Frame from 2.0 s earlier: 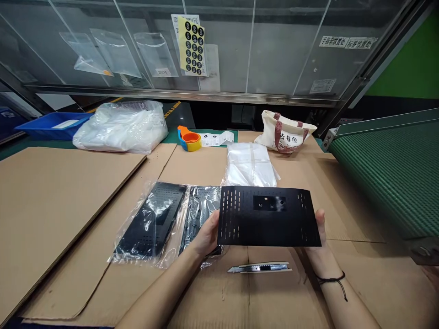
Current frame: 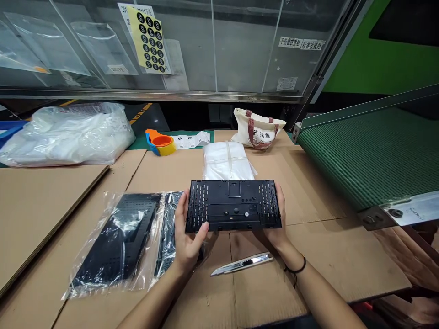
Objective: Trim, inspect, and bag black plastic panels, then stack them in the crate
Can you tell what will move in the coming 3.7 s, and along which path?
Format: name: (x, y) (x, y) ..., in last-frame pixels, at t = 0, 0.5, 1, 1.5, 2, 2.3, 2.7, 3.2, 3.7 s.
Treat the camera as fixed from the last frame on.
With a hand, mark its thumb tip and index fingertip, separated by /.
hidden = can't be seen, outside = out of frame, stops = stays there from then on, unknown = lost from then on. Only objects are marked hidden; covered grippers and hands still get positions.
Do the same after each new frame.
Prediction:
black vented plastic panel: (233, 205) (236, 206) (237, 206) (233, 206) (226, 206) (223, 208) (273, 165) (269, 182) (274, 179)
left hand: (207, 221)/(184, 194) (211, 228)/(183, 196) (209, 232)/(185, 197) (202, 227)/(187, 195) (197, 216)/(182, 194) (185, 212)/(178, 192) (209, 243)/(215, 226) (217, 198)/(224, 190) (217, 176)/(219, 179)
right hand: (258, 207)/(278, 184) (260, 201)/(273, 181) (263, 199)/(268, 183) (262, 202)/(267, 184) (256, 208)/(266, 187) (259, 212)/(246, 206) (277, 189)/(273, 189) (277, 200)/(272, 196) (282, 199)/(275, 195)

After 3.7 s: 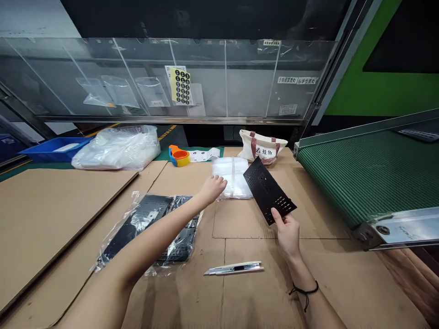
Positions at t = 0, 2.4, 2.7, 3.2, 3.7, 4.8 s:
black vented plastic panel: (268, 190) (262, 193) (257, 196) (258, 196) (236, 235) (236, 242)
clear plastic bag: (232, 176) (227, 177) (223, 176) (207, 173) (200, 186) (211, 206)
left hand: (220, 186)/(222, 189) (221, 176)/(220, 176) (211, 160)/(211, 166) (188, 155)/(190, 164) (201, 194)/(197, 204) (220, 221)/(223, 206)
right hand: (273, 208)/(270, 206) (265, 213)/(264, 210) (262, 213)/(261, 216) (262, 213)/(262, 216) (263, 241)/(260, 242) (234, 283)/(236, 284)

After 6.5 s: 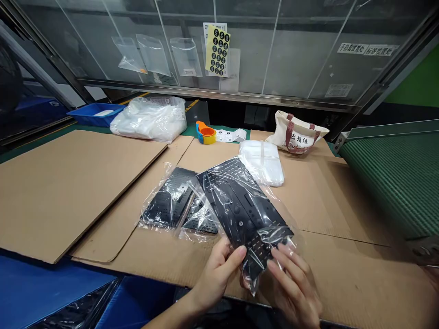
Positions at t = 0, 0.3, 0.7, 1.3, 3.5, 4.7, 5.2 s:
black vented plastic panel: (244, 212) (278, 204) (263, 224) (201, 205) stops
clear plastic bag: (244, 212) (278, 204) (263, 224) (201, 205) stops
left hand: (245, 247)/(252, 235) (256, 258)/(262, 228) (242, 268)/(246, 238) (186, 230)/(192, 221) (222, 250)/(225, 238) unknown
right hand: (279, 272)/(271, 265) (260, 275)/(269, 246) (273, 234)/(265, 231) (206, 204)/(209, 197) (250, 214)/(251, 201) outside outside

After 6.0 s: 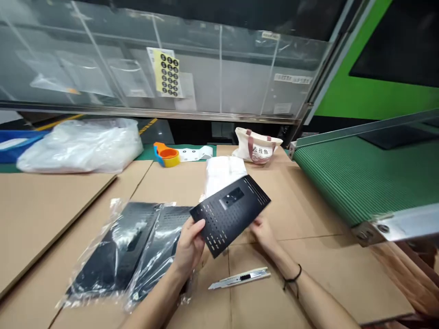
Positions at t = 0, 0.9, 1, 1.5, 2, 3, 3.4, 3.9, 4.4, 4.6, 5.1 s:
black vented plastic panel: (230, 214) (243, 228) (242, 230) (243, 235) (247, 235) (242, 233) (233, 220) (232, 220) (249, 222) (250, 220) (248, 216)
left hand: (209, 219)/(212, 211) (214, 231)/(213, 214) (220, 231)/(214, 214) (198, 208)/(208, 218) (200, 210)/(219, 216) (198, 208)/(213, 212) (197, 207)/(202, 209) (201, 221)/(199, 199) (227, 250)/(195, 206) (230, 250)/(199, 208) (229, 243)/(201, 205)
right hand: (248, 221)/(244, 222) (273, 211)/(264, 214) (273, 211)/(264, 214) (277, 215)/(263, 220) (287, 215)/(266, 224) (289, 218)/(262, 228) (273, 213)/(260, 215) (259, 230)/(261, 220) (270, 222)/(290, 205) (274, 225)/(295, 203) (270, 221)/(288, 198)

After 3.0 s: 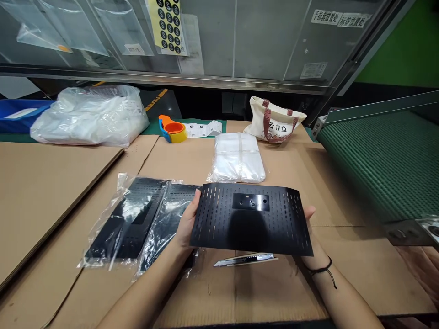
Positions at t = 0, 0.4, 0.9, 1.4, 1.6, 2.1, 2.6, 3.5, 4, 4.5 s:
black vented plastic panel: (250, 218) (241, 203) (240, 204) (260, 207) (261, 206) (259, 201) (261, 199) (238, 201) (239, 199) (239, 203)
left hand: (203, 187)/(219, 193) (202, 187)/(207, 188) (205, 204)/(204, 178) (234, 237)/(198, 186) (237, 236)/(203, 188) (236, 228)/(206, 185) (231, 224)/(208, 183) (209, 201)/(190, 178) (210, 206)/(189, 182) (193, 209)/(193, 183)
right hand: (309, 207)/(273, 214) (288, 200)/(272, 200) (270, 216)/(273, 206) (284, 209)/(312, 192) (289, 214)/(319, 190) (284, 208)/(309, 184) (285, 208)/(308, 184) (265, 219)/(297, 198) (269, 210)/(293, 190) (271, 207)/(266, 204)

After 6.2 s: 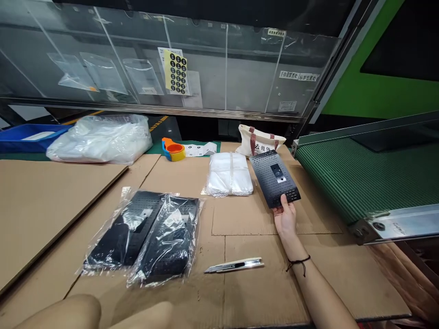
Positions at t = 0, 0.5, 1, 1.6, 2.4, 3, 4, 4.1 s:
black vented plastic panel: (274, 179) (274, 179) (273, 180) (267, 184) (268, 182) (244, 194) (259, 185) (247, 199)
right hand: (283, 195)/(282, 194) (282, 195)/(282, 194) (280, 195)/(280, 194) (276, 196)/(274, 196) (276, 196)/(273, 194) (251, 215)/(253, 217) (277, 201)/(272, 198) (276, 209)/(268, 207)

